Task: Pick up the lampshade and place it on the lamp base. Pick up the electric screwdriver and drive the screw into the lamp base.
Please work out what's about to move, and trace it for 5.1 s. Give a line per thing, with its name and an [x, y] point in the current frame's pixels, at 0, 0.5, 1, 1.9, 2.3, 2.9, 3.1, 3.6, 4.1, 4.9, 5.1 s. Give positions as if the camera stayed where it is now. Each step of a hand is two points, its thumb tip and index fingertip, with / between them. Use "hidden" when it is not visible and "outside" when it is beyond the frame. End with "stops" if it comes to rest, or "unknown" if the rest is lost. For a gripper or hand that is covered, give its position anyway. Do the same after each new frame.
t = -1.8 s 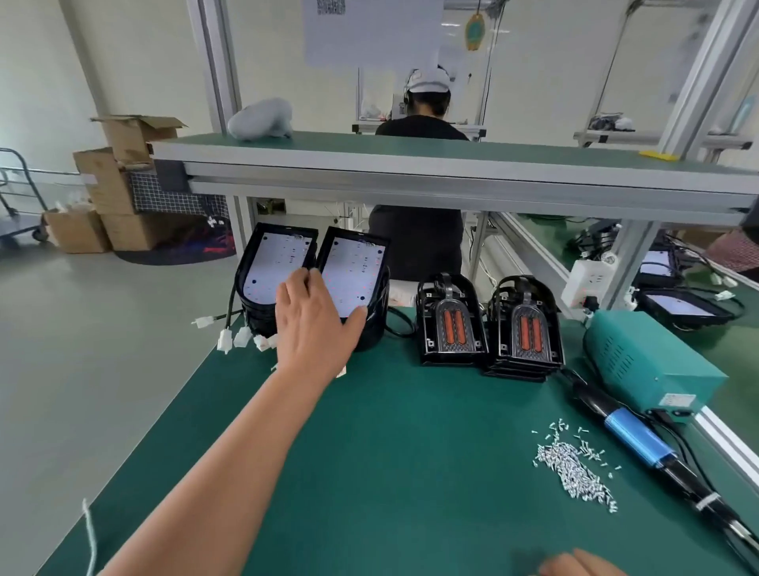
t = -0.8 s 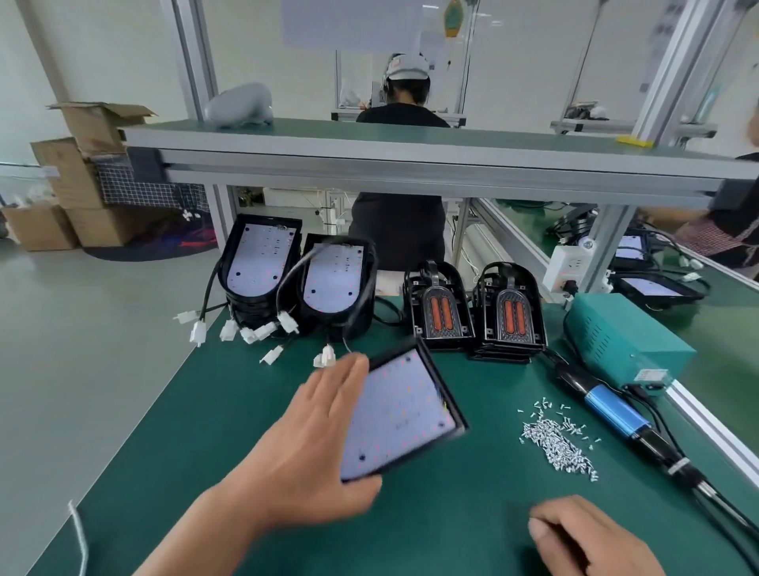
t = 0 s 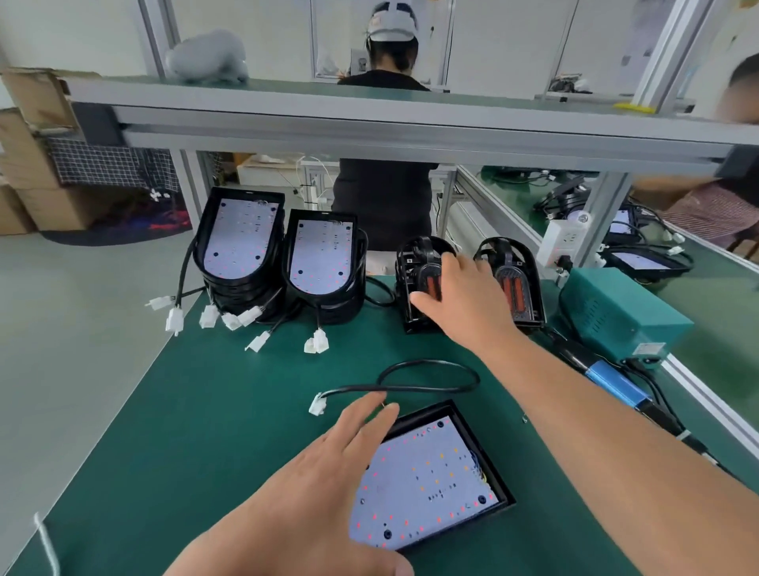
black lamp base with white LED board: [413, 481] [418, 493] [422, 499] [430, 507] [430, 504] [424, 499] [425, 500] [425, 504] [427, 508] [431, 515] [431, 515]
black lampshade with orange strips: [425, 281] [428, 277] [426, 278] [438, 491] [436, 491] [432, 493] [433, 493] [443, 504] stops
blue and black electric screwdriver: [615, 385] [615, 385] [615, 385] [615, 385] [615, 385] [615, 385] [615, 385] [615, 385] [617, 381] [705, 377] [748, 364]
left hand: outside/[396, 397] outside/[410, 403] [397, 534]/[412, 419] [379, 415]/[407, 416] [387, 436]/[411, 422] [376, 446]/[410, 423] [377, 446]/[410, 424] [385, 453]/[414, 428] [387, 450]/[409, 432] [513, 397]/[510, 386] [562, 408]/[557, 386]
right hand: [413, 293]/[450, 268] [403, 293]/[449, 267] [406, 305]/[437, 276] [480, 558]/[438, 481] [470, 555]/[423, 486] [453, 508]/[427, 435] [454, 506]/[428, 432] [626, 393]/[636, 372] [606, 391]/[633, 389] [678, 360]/[672, 369] [720, 353]/[718, 354]

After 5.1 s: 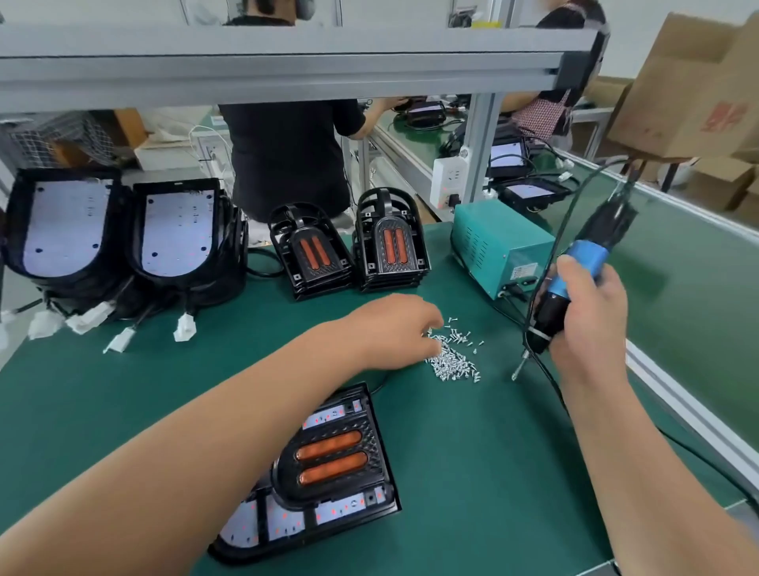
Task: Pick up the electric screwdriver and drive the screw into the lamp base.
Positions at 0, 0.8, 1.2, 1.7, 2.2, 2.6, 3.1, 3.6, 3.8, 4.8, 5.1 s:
blue and black electric screwdriver: [578, 270] [567, 263] [605, 272] [600, 276] [586, 276] [570, 279] [471, 262] [404, 278] [399, 277] stops
handful of small silver screws: hidden [447, 347] [449, 347] [428, 319] [398, 309] [322, 281] [269, 336] [313, 348] [309, 353] [316, 349] [318, 346]
left hand: [438, 344]/[438, 324] [450, 355]/[439, 342] [426, 343]/[435, 345] [424, 318]/[433, 315] [405, 312]/[408, 307] [332, 276]/[330, 280] [279, 330]/[279, 331] [315, 346]/[326, 345] [320, 342]/[319, 347] [323, 352]/[327, 345] [321, 355]/[330, 344]
right hand: [562, 263]/[564, 265] [536, 272]/[572, 222] [575, 260]/[573, 266] [581, 261]/[572, 267] [569, 263]/[561, 267] [562, 265]/[550, 270] [484, 238]/[482, 246] [423, 247]/[429, 254] [421, 247]/[425, 253] stops

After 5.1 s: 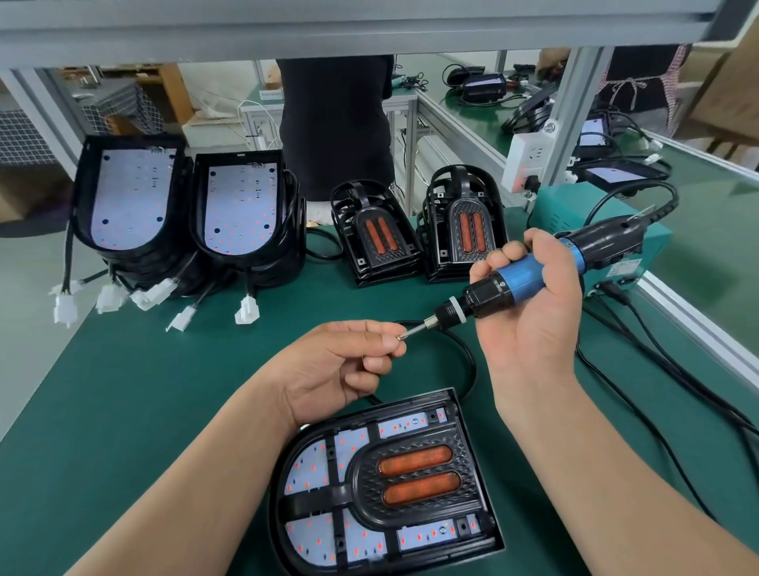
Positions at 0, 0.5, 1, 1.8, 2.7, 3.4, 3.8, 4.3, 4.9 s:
blue and black electric screwdriver: [537, 272] [531, 269] [528, 279] [529, 285] [564, 261] [541, 272] [528, 284] [503, 291] [570, 271]
left hand: [397, 352]/[406, 341] [396, 359]/[402, 342] [397, 356]/[391, 339] [393, 350]/[395, 339] [412, 422]/[419, 412] [411, 415]/[417, 412] [407, 410]/[418, 414] [405, 409]/[414, 415] [411, 412]/[420, 414]
right hand: [522, 236]/[523, 240] [513, 234]/[516, 242] [517, 244]/[509, 255] [523, 250]/[516, 261] [538, 240]/[527, 228] [501, 258]/[497, 233] [486, 270]/[477, 236] [452, 286]/[464, 266] [527, 252]/[528, 221]

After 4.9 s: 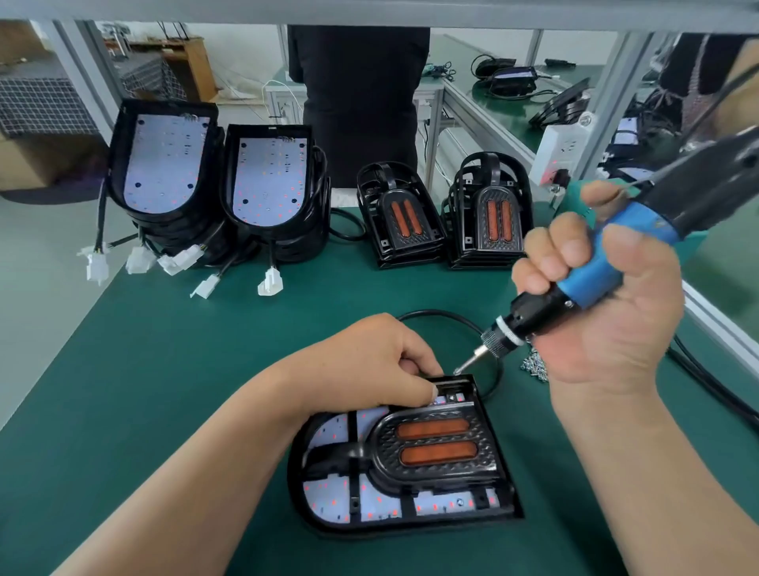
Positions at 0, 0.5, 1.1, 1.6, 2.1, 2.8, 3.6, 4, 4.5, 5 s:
blue and black electric screwdriver: [614, 255] [597, 268] [583, 265] [579, 266] [579, 268] [564, 262] [558, 261] [496, 280] [478, 285] [472, 286]
handful of small silver screws: hidden [380, 333] [420, 342] [423, 342] [424, 343] [415, 336] hidden hidden hidden hidden
left hand: [431, 391]/[440, 394] [396, 320]/[403, 319] [415, 346]/[429, 342] [421, 350]/[425, 346] [420, 357]/[425, 348] [409, 348]/[413, 337] [365, 374]/[366, 384] [346, 401]/[358, 398] stops
right hand: [571, 233]/[574, 202] [575, 236]/[574, 224] [565, 227]/[563, 229] [560, 230]/[562, 231] [560, 230]/[559, 231] [553, 225]/[549, 240] [538, 230]/[536, 235] [458, 259]/[471, 242] [443, 269]/[456, 245] [435, 272]/[447, 248]

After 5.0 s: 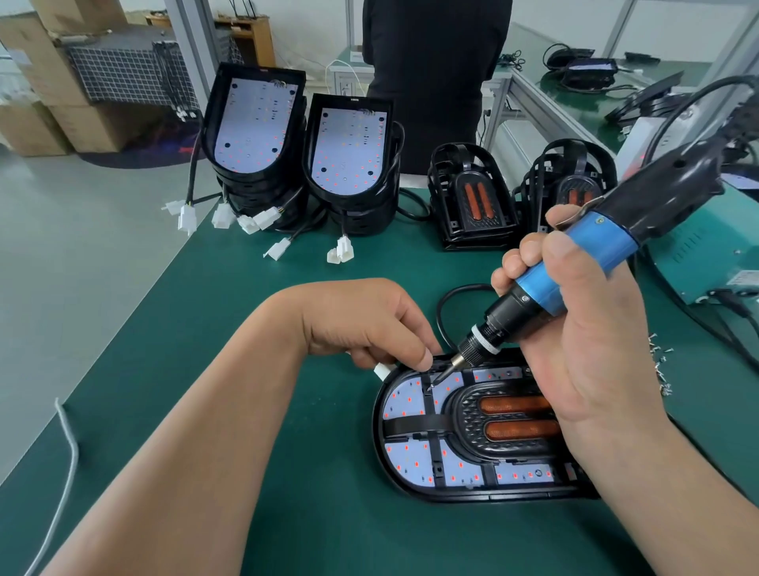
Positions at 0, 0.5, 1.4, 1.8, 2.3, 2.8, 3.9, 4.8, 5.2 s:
black lamp base with white LED board: [483, 428] [484, 427] [484, 425] [484, 426] [495, 409] stops
blue and black electric screwdriver: [574, 264] [576, 268] [562, 276] [571, 270] [638, 243] [643, 243] [662, 241] [654, 241] [640, 247]
handful of small silver screws: hidden hidden hidden hidden [419, 311] [452, 288] [467, 309] [465, 313] [463, 306]
left hand: [419, 369]/[423, 370] [418, 367]/[424, 369] [416, 364]/[431, 366] [414, 366]/[426, 368] [432, 308]/[453, 316] [459, 282]/[468, 303] [459, 319]/[472, 313] stops
right hand: [539, 244]/[547, 224] [534, 250]/[543, 221] [506, 278]/[528, 244] [518, 261]/[525, 211] [608, 217]/[607, 189] [618, 212]/[618, 194] [646, 207]/[645, 199] [650, 205]/[639, 202] [624, 220]/[618, 227]

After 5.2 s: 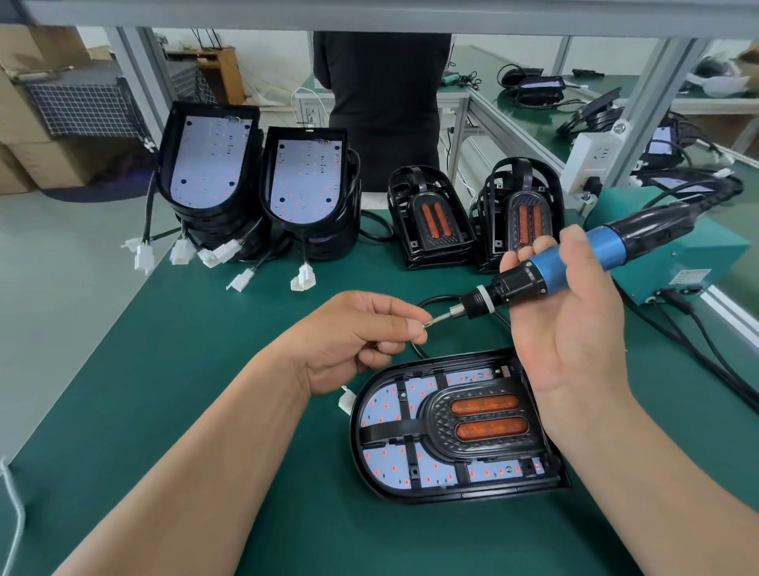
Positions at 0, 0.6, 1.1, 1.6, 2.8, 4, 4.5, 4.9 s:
blue and black electric screwdriver: [578, 259] [591, 259] [538, 299] [524, 317] [528, 320] [598, 267] [599, 266] [607, 263]
handful of small silver screws: [422, 327] hidden hidden hidden hidden [399, 324] [403, 324] [417, 323]
left hand: [417, 339]/[427, 330] [403, 370]/[414, 369] [405, 378]/[417, 371] [405, 381]/[417, 376] [407, 381]/[415, 380] [400, 324]/[424, 322] [409, 317]/[421, 321] [414, 325]/[428, 324]
right hand: [560, 235]/[558, 242] [566, 229]/[558, 223] [496, 292]/[487, 254] [481, 317]/[464, 275] [493, 316]/[465, 270] [568, 240]/[566, 225] [570, 240]/[569, 225] [582, 231]/[583, 221]

